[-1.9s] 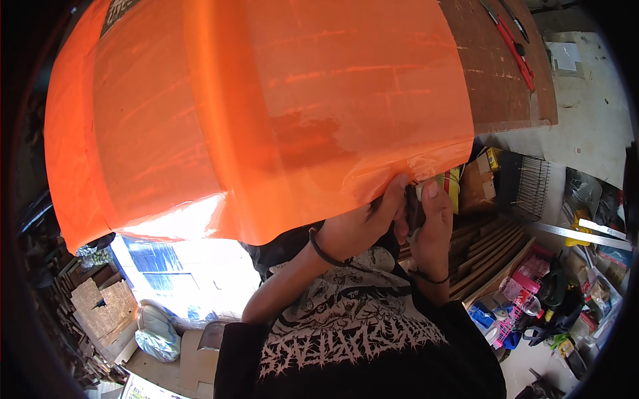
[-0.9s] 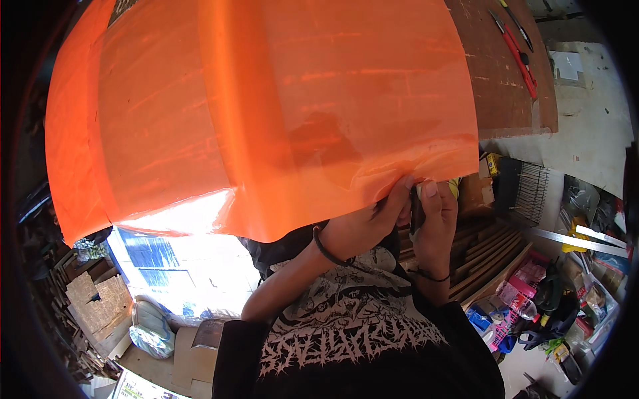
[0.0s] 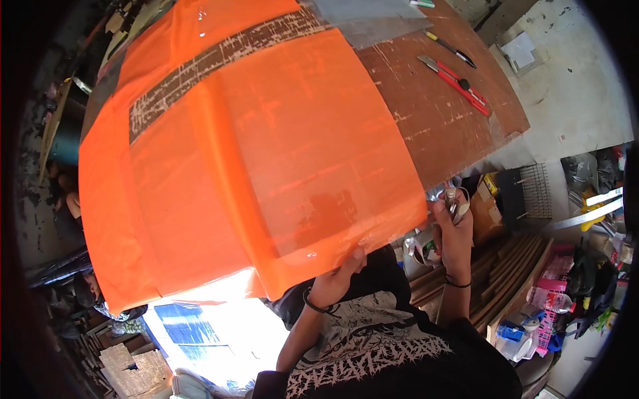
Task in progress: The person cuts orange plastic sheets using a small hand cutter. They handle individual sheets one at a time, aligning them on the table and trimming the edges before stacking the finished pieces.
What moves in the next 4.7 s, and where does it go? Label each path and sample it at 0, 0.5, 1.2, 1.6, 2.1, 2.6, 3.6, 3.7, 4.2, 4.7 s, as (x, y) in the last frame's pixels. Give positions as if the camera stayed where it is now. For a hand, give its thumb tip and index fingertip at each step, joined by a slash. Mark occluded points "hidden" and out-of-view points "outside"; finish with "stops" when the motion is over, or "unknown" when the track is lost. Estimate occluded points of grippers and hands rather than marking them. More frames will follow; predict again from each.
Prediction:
small metal stapler: (454, 202) (464, 201) hidden outside outside outside (360, 31) (354, 30) (346, 28) (358, 22)
orange sheet with clear overlay: (275, 160) (258, 174) outside outside (206, 33) (205, 28) stops
orange plastic sheet: (108, 195) (108, 195) (108, 195) (108, 195) (108, 195) (114, 215) (194, 168) (207, 164) (232, 152) (239, 150)
left hand: (356, 247)/(363, 253) (198, 307)/(214, 286) unknown

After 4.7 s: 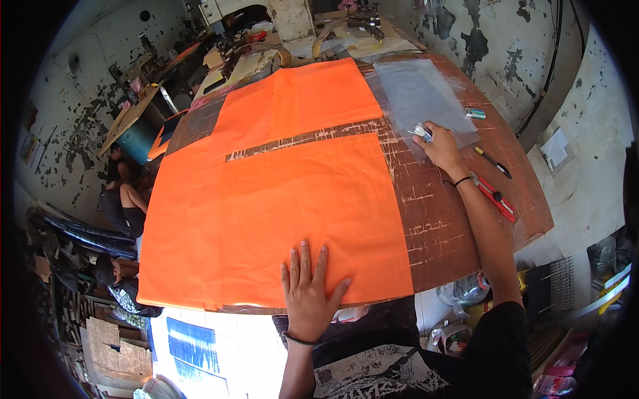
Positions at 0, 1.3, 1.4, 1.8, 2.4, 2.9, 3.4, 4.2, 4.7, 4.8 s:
small metal stapler: (423, 133) (446, 121) (445, 120) (479, 116) (430, 137) (508, 123) (446, 300) (429, 313) stops
orange plastic sheet: (312, 221) (300, 224) (300, 224) (300, 224) (300, 224) (300, 224) (300, 224) (299, 248) stops
clear plastic sheet: (424, 102) (424, 97) (424, 98) (423, 105) (405, 34) (346, 197) (343, 230) (334, 245) stops
left hand: (346, 278)/(323, 248) (425, 104)/(413, 119) (429, 118)/(410, 128) (417, 76)/(419, 83) outside (285, 267)/(301, 287) (299, 320)/(313, 334) (289, 321)/(299, 325) (293, 319)/(297, 320) (296, 317)/(298, 318)
right hand: (416, 136)/(423, 128) (438, 115)/(435, 115) (437, 116)/(432, 116) (469, 108)/(471, 108) (433, 142)/(436, 123) (490, 119)/(489, 126) (426, 296)/(428, 296) (403, 311)/(418, 312) stops

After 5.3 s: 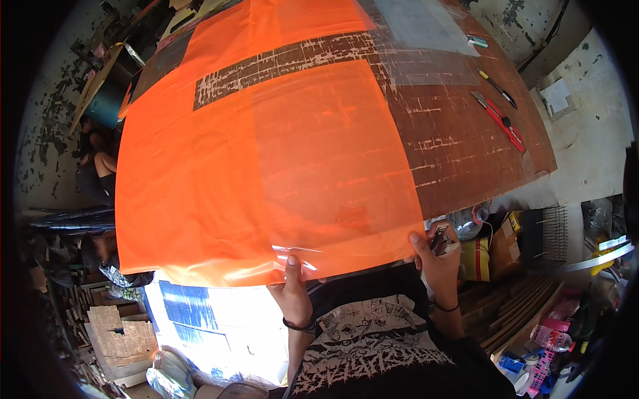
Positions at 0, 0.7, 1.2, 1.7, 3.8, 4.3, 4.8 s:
left hand: (293, 255)/(299, 253) (283, 260)/(292, 265) (287, 264)/(299, 262) (290, 255)/(298, 256) (304, 222)/(279, 184) unknown
right hand: (415, 235)/(429, 238) (420, 224)/(431, 231) (420, 217)/(432, 224) (424, 222)/(434, 227) stops

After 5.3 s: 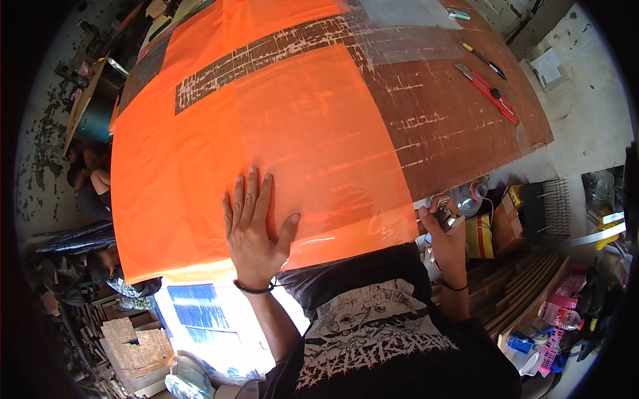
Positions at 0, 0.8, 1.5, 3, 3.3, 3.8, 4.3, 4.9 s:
small metal stapler: (446, 214) (446, 217) (444, 217) (449, 218) (408, 261) (372, 270) stops
orange plastic sheet: (278, 165) (271, 166) (273, 163) (282, 174) stops
left hand: (291, 212)/(265, 175) (294, 206)/(270, 170) (296, 209)/(273, 173) (344, 254)/(348, 245) (347, 254)/(358, 253) (331, 251)/(350, 258) stops
right hand: (423, 207)/(433, 210) (415, 214)/(433, 210) (415, 216)/(431, 213) (451, 208)/(439, 208) (417, 251)/(401, 243) (370, 276)/(362, 266) (368, 274)/(366, 261) (363, 278)/(363, 259)

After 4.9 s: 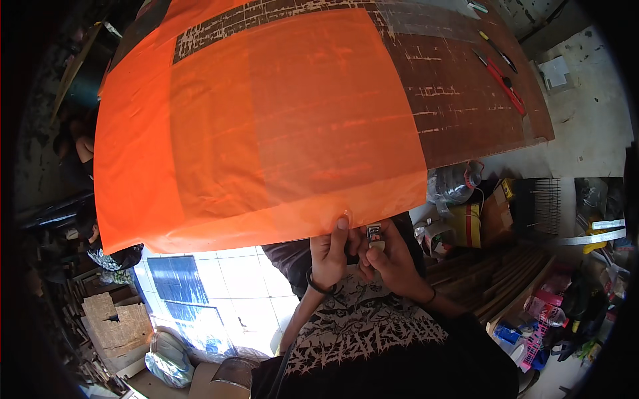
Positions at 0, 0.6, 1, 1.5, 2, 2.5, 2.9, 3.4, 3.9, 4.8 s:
small metal stapler: (375, 237) (373, 242) (374, 246) (372, 247) (371, 246) (368, 247) (394, 234) (417, 73) (513, 150) (429, 224)
orange plastic sheet: (293, 128) (290, 134) (284, 147) (283, 156) (283, 157) (283, 157) (281, 152) (278, 139) (340, 111) (313, 127)
clear plastic sheet: (335, 120) (335, 125) (335, 135) (337, 142) (337, 141) (337, 142) (337, 136) (332, 134) (413, 142) (324, 168)
left hand: (339, 216)/(353, 229) (341, 218)/(356, 225) (345, 222)/(360, 224) (342, 219)/(358, 215) (346, 219)/(360, 215) (347, 221)/(360, 221) (347, 220)/(359, 219) (321, 246)/(332, 249) (315, 219)/(322, 209) (312, 274)/(328, 232)
right hand: (368, 248)/(366, 228) (379, 237)/(360, 225) (383, 228)/(361, 221) (378, 225)/(361, 218) (375, 223)/(361, 213) (373, 222)/(362, 220) (403, 213)/(386, 209) (397, 78)/(405, 72) (492, 127)/(494, 127) (409, 218)/(416, 209)

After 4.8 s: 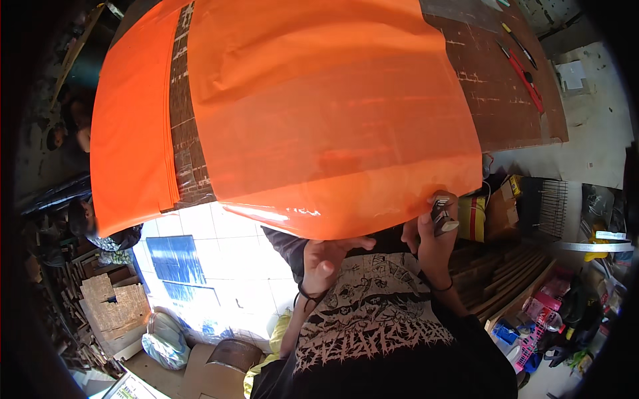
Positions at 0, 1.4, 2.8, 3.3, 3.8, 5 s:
small metal stapler: (442, 216) (386, 249) (383, 255) (496, 143) (556, 80) (416, 235)
orange plastic sheet: (324, 105) (330, 152) (325, 153) (310, 113) (386, 49) (362, 101)
clear plastic sheet: (334, 150) (336, 175) (332, 176) (324, 165) (388, 108) (373, 148)
left hand: (317, 264)/(335, 219) (361, 240)/(365, 231) (365, 242)/(372, 232) (324, 255)/(335, 246) (341, 188)/(347, 166) (291, 219)/(303, 219)
right hand: (423, 209)/(429, 199) (392, 250)/(374, 235) (389, 243)/(376, 223) (487, 138)/(484, 128) (533, 51)/(536, 57) (410, 246)/(402, 233)

